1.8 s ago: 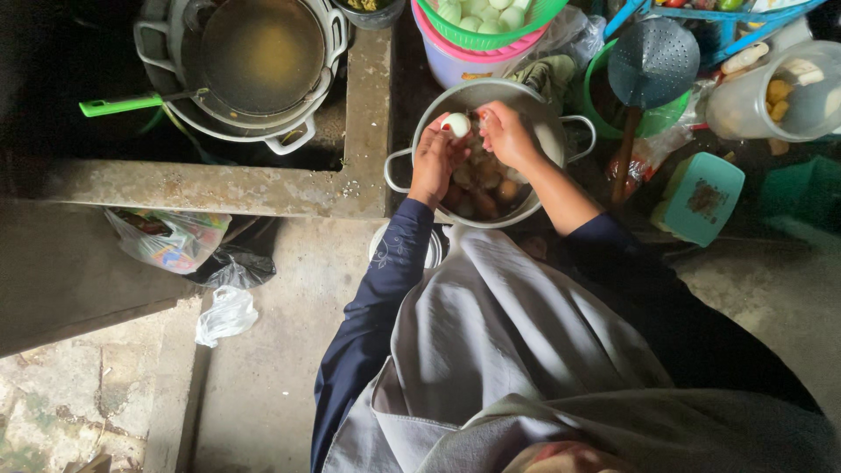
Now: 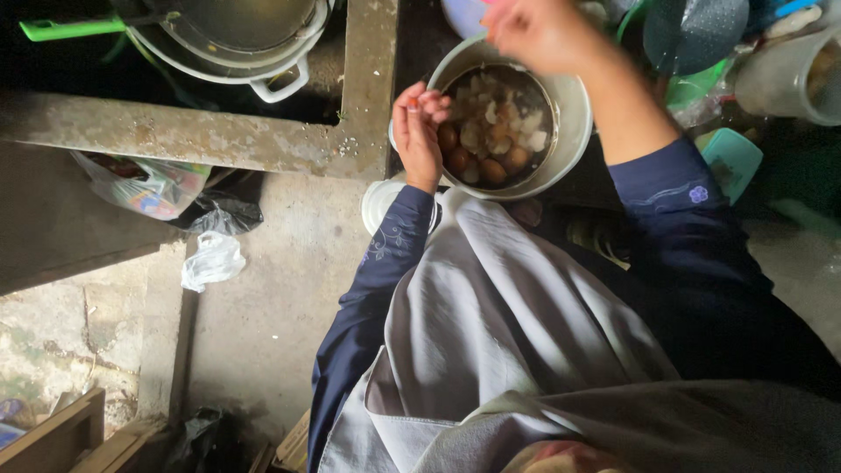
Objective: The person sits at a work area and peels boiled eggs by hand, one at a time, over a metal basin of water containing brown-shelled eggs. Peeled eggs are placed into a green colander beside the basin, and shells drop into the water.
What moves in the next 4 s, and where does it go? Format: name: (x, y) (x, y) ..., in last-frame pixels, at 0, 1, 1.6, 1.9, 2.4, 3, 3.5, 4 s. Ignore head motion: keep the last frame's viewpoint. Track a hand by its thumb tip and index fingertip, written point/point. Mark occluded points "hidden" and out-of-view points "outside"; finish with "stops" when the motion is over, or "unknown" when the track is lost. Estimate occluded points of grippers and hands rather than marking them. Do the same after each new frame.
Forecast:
boiled egg with brown shell: hidden (349, 86) (424, 81) (457, 95) (470, 103) (482, 104) (480, 103) (472, 97)
left hand: (412, 104)/(419, 86) (409, 119)/(425, 118) (431, 103)/(389, 82) (468, 112)/(443, 77) (481, 119)/(463, 81) (491, 121)/(474, 84) (489, 121)/(477, 81) (479, 115)/(465, 82)
right hand: (492, 34)/(488, 22) (357, 99)/(328, 77) (439, 68)/(421, 59) (470, 89)/(459, 70) (479, 107)/(473, 76) (504, 96)/(493, 80) (494, 102)/(492, 88) (496, 84)/(488, 83)

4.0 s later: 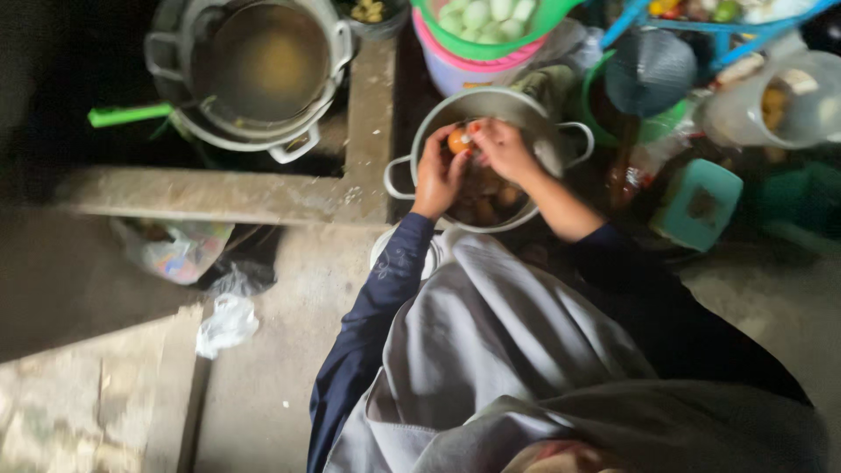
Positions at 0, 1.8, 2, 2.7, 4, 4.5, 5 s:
boiled egg with brown shell: (459, 141) (479, 128) (477, 131) stops
left hand: (465, 154)/(451, 128) (486, 141)/(480, 116) (485, 140)/(476, 110) (476, 135)/(474, 111) (479, 131)/(485, 117) (481, 137)/(472, 116) (483, 139)/(471, 117)
right hand: (478, 129)/(471, 130) (511, 122)/(505, 115) (502, 111)/(497, 120) (488, 109)/(478, 107) (491, 106)/(489, 108) (480, 121)/(477, 126) (481, 120)/(477, 125)

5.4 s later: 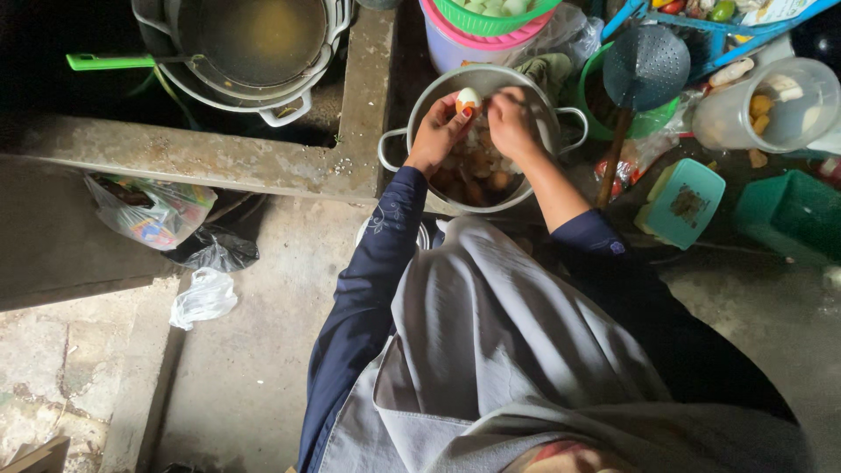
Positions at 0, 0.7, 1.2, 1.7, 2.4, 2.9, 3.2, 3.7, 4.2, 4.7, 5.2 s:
left hand: (472, 106)/(471, 89) (460, 97)/(468, 85) (469, 104)/(475, 93) (468, 102)/(476, 93) (464, 101)/(470, 90) (463, 104)/(471, 96) (456, 99)/(464, 82) stops
right hand: (485, 81)/(487, 89) (496, 104)/(482, 98) (478, 91)/(475, 87) (472, 94)/(474, 93) (488, 89)/(482, 83) (467, 87)/(465, 85) (478, 103)/(474, 97) (458, 96)/(459, 82) (465, 90)/(466, 86) (474, 74)/(469, 83) (483, 76)/(477, 82)

